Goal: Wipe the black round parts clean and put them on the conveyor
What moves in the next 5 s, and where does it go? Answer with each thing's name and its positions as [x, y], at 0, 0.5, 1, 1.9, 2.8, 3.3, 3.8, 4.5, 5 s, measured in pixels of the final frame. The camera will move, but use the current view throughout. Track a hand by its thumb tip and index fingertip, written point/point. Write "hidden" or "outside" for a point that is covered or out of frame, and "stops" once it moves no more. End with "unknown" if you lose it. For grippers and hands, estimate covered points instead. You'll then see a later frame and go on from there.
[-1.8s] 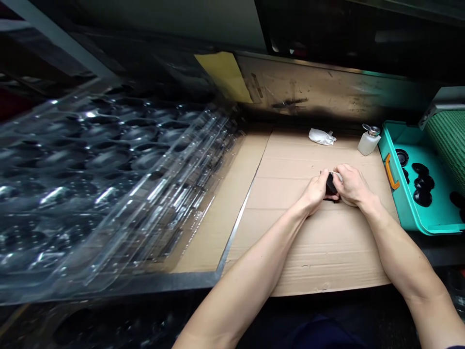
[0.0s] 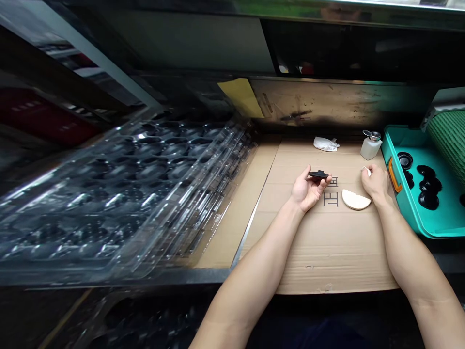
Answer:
black round part: [318, 175] [330, 185] [332, 186] [333, 188] [334, 187] [334, 186] [317, 177] [302, 168] [301, 165]
small white wiping cloth: [368, 172] [334, 178] [335, 180] [335, 181] hidden hidden [366, 171] [368, 172] [371, 173]
left hand: [309, 166]/[325, 170] [326, 168]/[334, 181] [330, 170]/[334, 191] [330, 171]/[334, 193] [330, 174]/[334, 195] [331, 174]/[335, 193] [311, 169]/[325, 170] [312, 159]/[307, 162] [366, 140]/[359, 132]
right hand: [366, 169]/[366, 171] [335, 179]/[332, 180] [337, 183]/[337, 185] [337, 182]/[336, 183] [337, 183]/[337, 183] [339, 183]/[338, 184] [365, 169]/[365, 171] [364, 172]/[364, 174] [361, 174]/[360, 175]

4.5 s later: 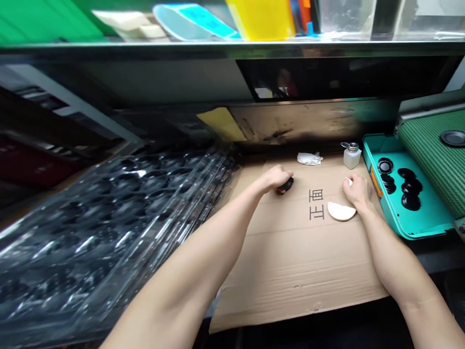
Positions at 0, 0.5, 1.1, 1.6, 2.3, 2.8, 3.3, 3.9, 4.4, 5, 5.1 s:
black round part: [453, 139] [453, 139] [406, 148] [292, 190] [301, 192] [303, 193] [300, 196] [304, 193] [304, 193] [307, 198] [306, 198]
cream half-round sponge: [341, 211] [341, 211] [341, 211] [336, 208] [304, 181] [308, 178] [300, 190] [305, 187] [304, 186] [299, 189] [298, 189]
small white wiping cloth: [349, 181] [353, 182] [347, 187] [342, 192] stops
left hand: [295, 174]/[291, 177] [343, 151]/[336, 144] [413, 143]/[401, 145] [284, 185]/[297, 180] [295, 186]/[307, 179] [296, 185]/[307, 183] [299, 184]/[309, 180] [300, 184]/[309, 181] [298, 184]/[308, 182] [303, 188]/[308, 185] [304, 188]/[309, 185]
right hand: [348, 180]/[348, 182] [346, 183]/[345, 183] [346, 182]/[345, 182] [335, 209]/[337, 196] [302, 199]/[303, 188] [309, 193]/[309, 183] [305, 193]/[310, 181] [310, 194]/[315, 184] [311, 190]/[317, 181] stops

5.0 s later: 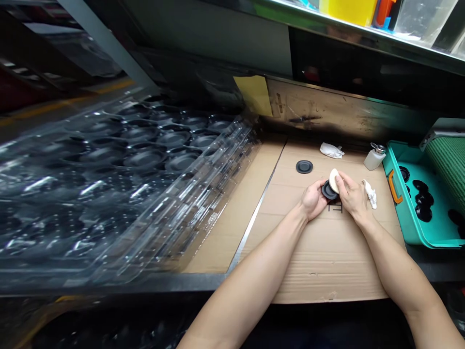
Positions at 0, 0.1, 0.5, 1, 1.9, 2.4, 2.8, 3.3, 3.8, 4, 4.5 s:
black round part: [330, 191] [329, 191] [325, 192] [318, 180] [318, 180] [330, 192] [338, 195] [338, 193] [331, 191] [333, 193] [336, 202]
cream half-round sponge: [334, 180] [332, 180] [324, 189] [343, 180] [339, 185] stops
small white wiping cloth: [371, 194] [371, 194] [371, 194] [371, 194] [360, 182] [348, 183] [382, 147] [381, 147] [346, 164] [338, 185] [347, 196]
left hand: [327, 180]/[334, 179] [327, 180]/[335, 178] [322, 177]/[334, 175] [310, 171]/[321, 169] [308, 171]/[326, 171] [326, 175]/[338, 183] [336, 178]/[346, 187] [336, 176]/[346, 186] [327, 173]/[340, 186] [328, 174]/[341, 191] [338, 180]/[343, 203]
right hand: [337, 180]/[337, 174] [336, 181]/[336, 174] [330, 185]/[334, 175] [344, 180]/[348, 174] [359, 182]/[357, 185] [347, 182]/[343, 181] [384, 146]/[381, 147] [386, 151]/[384, 150] [353, 161]/[352, 162] [340, 185]/[337, 186] [343, 195]/[342, 201]

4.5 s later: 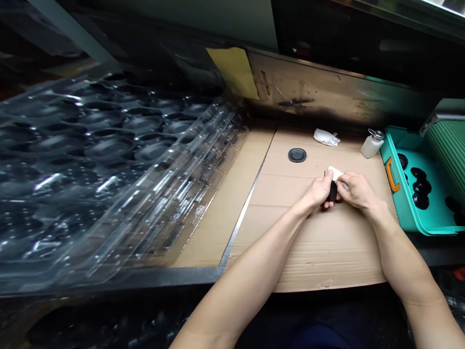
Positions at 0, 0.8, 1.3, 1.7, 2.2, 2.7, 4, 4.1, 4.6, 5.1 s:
black round part: [332, 191] [335, 195] [337, 196] [337, 198] [320, 178] [316, 176] [314, 172] [308, 171] [315, 174] [304, 175]
cream half-round sponge: [335, 173] [335, 173] [335, 173] [335, 173] [335, 173] [335, 173] [332, 176] [331, 172] [324, 167] [333, 170]
small white wiping cloth: [344, 185] [344, 187] [347, 187] [345, 189] [350, 176] [348, 178] [371, 190] stops
left hand: [334, 168]/[340, 192] [339, 173]/[341, 198] [340, 175]/[341, 201] [339, 174]/[341, 201] [316, 168]/[332, 176] [309, 168]/[328, 170] [307, 163]/[315, 157] [302, 163]/[313, 156] [307, 165]/[322, 163] [298, 158]/[307, 166]
right hand: [339, 184]/[339, 190] [342, 188]/[341, 193] [343, 190]/[342, 195] [342, 189]/[341, 194] [345, 176]/[342, 180] [342, 174]/[340, 177] [333, 182]/[334, 172] [333, 180]/[332, 173] [317, 187]/[314, 176] [334, 179]/[333, 174]

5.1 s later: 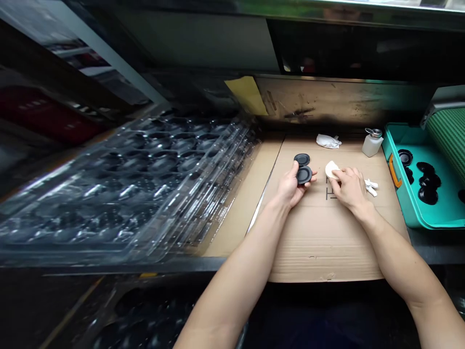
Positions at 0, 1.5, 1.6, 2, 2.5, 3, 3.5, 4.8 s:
black round part: [303, 175] [297, 198] [297, 198] [297, 198] [306, 178] [307, 169] [288, 184] [288, 184]
black round part: hidden outside [391, 190] [301, 211] [294, 196] [294, 196] [312, 194] [311, 173]
small white wiping cloth: [371, 186] [371, 186] [371, 186] [363, 171] [363, 169] [364, 171] [364, 170] [342, 165]
left hand: [298, 161]/[307, 168] [460, 153]/[458, 152] [391, 184]/[389, 185] [301, 204]/[303, 204] [304, 174]/[307, 170] [307, 163]/[311, 157] [311, 188]/[315, 183] [304, 157]/[319, 160]

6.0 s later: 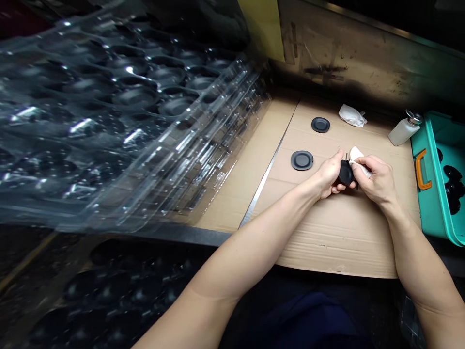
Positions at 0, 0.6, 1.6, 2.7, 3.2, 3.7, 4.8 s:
black round part: [345, 174] [347, 180] [348, 184] [338, 165] [339, 165] [344, 169] [346, 168]
small white wiping cloth: [361, 168] [357, 173] [355, 173] [379, 159] [382, 159] [424, 118] [425, 112]
left hand: [342, 149]/[355, 173] [351, 159]/[353, 183] [354, 160]/[354, 186] [336, 157]/[350, 163] [336, 155]/[352, 164] [343, 154]/[357, 169] [347, 152]/[359, 170]
right hand: [354, 165]/[351, 168] [353, 172]/[351, 175] [354, 173]/[351, 176] [377, 155]/[374, 157] [377, 155]/[375, 158] [429, 115]/[426, 116] [433, 103]/[429, 109]

